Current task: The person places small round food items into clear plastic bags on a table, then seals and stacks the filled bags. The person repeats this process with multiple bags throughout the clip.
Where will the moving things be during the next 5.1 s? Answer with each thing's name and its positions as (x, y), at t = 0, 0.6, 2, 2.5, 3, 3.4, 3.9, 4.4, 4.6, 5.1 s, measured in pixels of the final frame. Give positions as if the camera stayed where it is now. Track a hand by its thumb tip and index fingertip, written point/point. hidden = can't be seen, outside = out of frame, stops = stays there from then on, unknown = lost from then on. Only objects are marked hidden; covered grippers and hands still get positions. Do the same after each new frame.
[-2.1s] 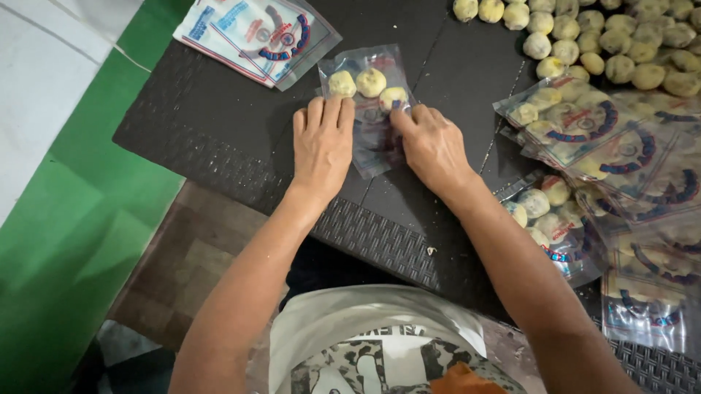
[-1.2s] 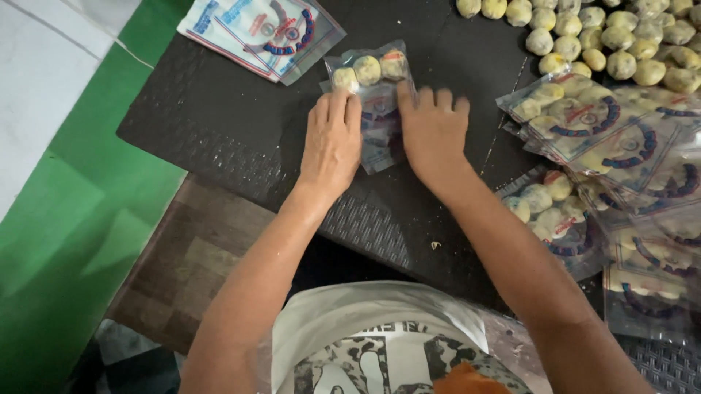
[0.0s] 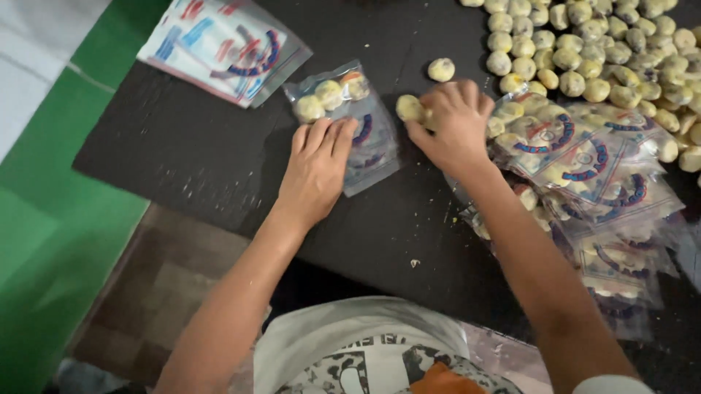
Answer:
handful of round yellow pastries: (422, 111) (442, 110) (385, 161) (364, 133) (367, 123) (351, 127) (349, 123) (340, 111) (340, 110) (359, 116)
left hand: (339, 146)/(356, 121) (364, 156)/(365, 125) (362, 152)/(366, 137) (361, 148)/(363, 145) (354, 134)/(373, 118) (338, 157)/(328, 122) (323, 138)/(323, 140) (315, 141)/(322, 142) (322, 141)/(326, 142) (335, 149)/(342, 141)
right hand: (410, 127)/(424, 108) (434, 129)/(437, 99) (371, 171)/(398, 155) (368, 144)/(378, 132) (380, 149)/(376, 146) (383, 148)/(385, 147) (374, 155)/(370, 143) (331, 134)/(328, 112) (328, 125)/(327, 112) (383, 137)/(380, 131)

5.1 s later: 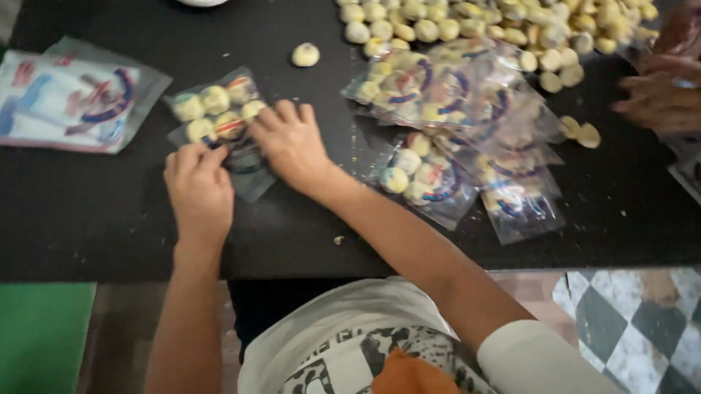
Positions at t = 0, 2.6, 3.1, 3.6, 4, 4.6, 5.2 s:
clear printed bag with round pastries: (228, 129) hidden (606, 287) (652, 187) (645, 195) hidden hidden
empty clear printed bag: hidden hidden hidden hidden hidden (91, 104) (236, 146)
handful of round yellow pastries: (228, 124) hidden hidden (636, 200) hidden hidden hidden
right hand: (259, 136)/(253, 131) (661, 322)/(509, 329) (613, 283)/(582, 281) (637, 228)/(620, 212) (588, 171)/(574, 158) (431, 150)/(422, 145) (316, 200)/(298, 183)

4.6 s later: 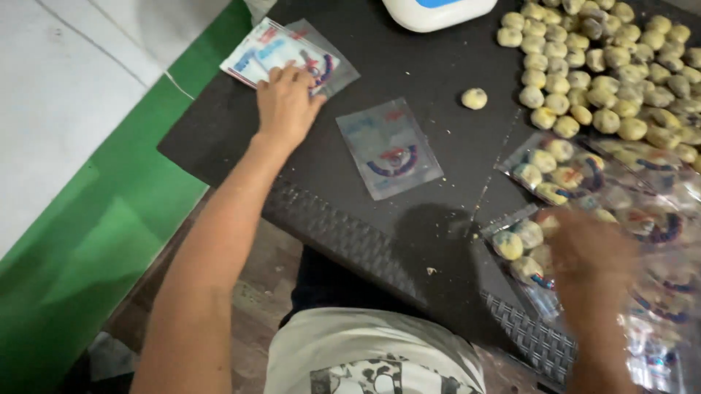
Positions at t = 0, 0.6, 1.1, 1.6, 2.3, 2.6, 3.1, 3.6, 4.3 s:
empty clear printed bag: (389, 149) (389, 149) (389, 149) (389, 149) (389, 149) (389, 149) (389, 149) (335, 133) (371, 158)
empty clear printed bag: (307, 66) (389, 141) (387, 139) (383, 145) (390, 140) (395, 159) (393, 182) (388, 127) (391, 151)
round yellow pastry: (474, 98) (474, 98) (474, 98) (363, 62) (342, 111) stops
left hand: (322, 98)/(311, 83) (385, 157)/(384, 153) (400, 178)/(399, 160) (407, 189)/(399, 172) (381, 145)/(380, 142) (379, 168)/(376, 164) (407, 191)/(398, 191) (397, 161)/(390, 176) (411, 182)/(420, 172)
right hand: (569, 225)/(559, 216) (433, 216)/(427, 195) (430, 150)/(435, 147) (361, 67)/(364, 47) (409, 141)/(412, 136) (416, 149)/(418, 149) (419, 167)/(413, 170) (455, 131)/(468, 103) (550, 69)/(571, 78)

